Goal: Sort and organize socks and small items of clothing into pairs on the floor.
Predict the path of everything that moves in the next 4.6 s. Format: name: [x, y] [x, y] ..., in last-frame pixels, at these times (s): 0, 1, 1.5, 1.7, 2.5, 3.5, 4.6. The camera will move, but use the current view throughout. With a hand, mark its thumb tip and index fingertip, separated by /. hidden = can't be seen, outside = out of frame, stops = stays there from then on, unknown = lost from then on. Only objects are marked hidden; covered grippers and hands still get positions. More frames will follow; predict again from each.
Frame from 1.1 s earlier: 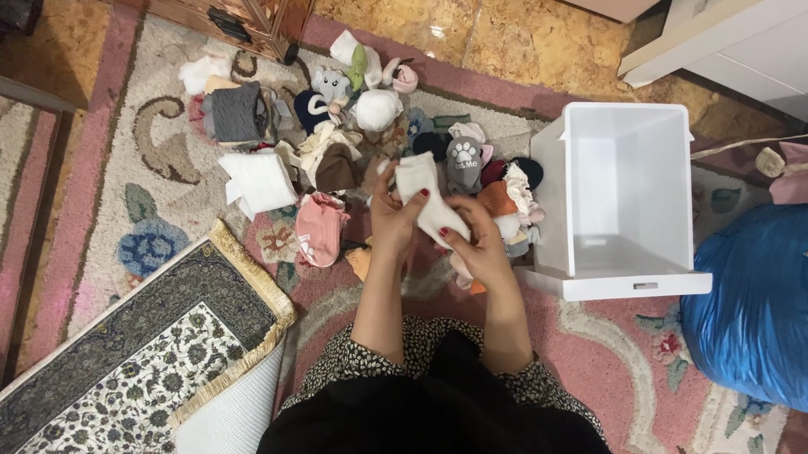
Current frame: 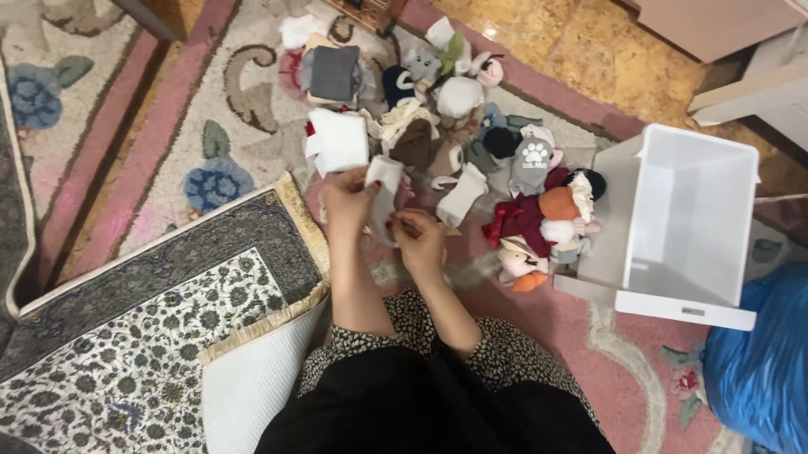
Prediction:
gray paw-print sock: [532, 164] [532, 164] [552, 159] [554, 145] [505, 217] [528, 215] [498, 218]
left hand: [377, 184]/[370, 170] [455, 162]/[455, 162] [531, 202]/[553, 181] [537, 176]/[551, 151] [499, 207]/[487, 183] [507, 230]/[497, 213] [376, 194]/[372, 188]
right hand: [392, 222]/[394, 213] [567, 230]/[588, 220] [574, 250]/[570, 244] [576, 236]/[572, 229] [516, 217]/[508, 221] [541, 214]/[557, 200] [492, 228]/[493, 212]

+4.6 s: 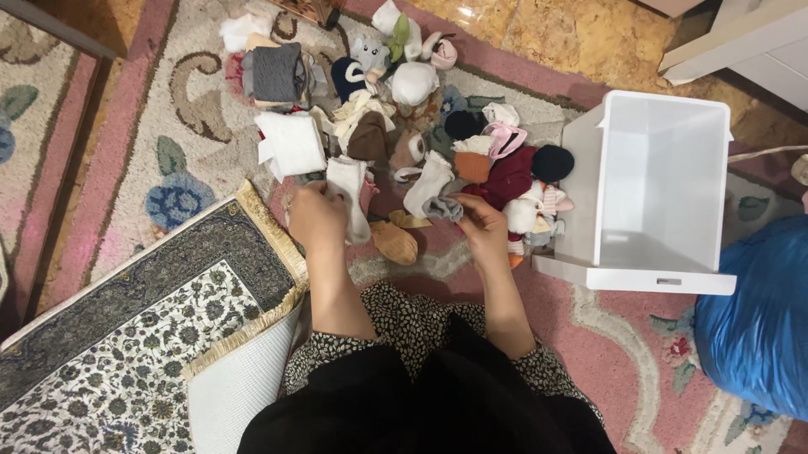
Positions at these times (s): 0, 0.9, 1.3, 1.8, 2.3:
white sock pair: [350, 197] [354, 201] [390, 200] [439, 195] [452, 201]
gray paw-print sock: [444, 206] [426, 205] [426, 205] hidden hidden
left hand: [333, 194]/[330, 188] [340, 195]/[329, 191] [375, 195]/[372, 186] [436, 197]/[435, 180] [439, 190]/[443, 176]
right hand: [456, 215]/[454, 198] [463, 208]/[466, 196] [439, 210]/[435, 197] [446, 219]/[449, 202] [469, 208]/[463, 209]

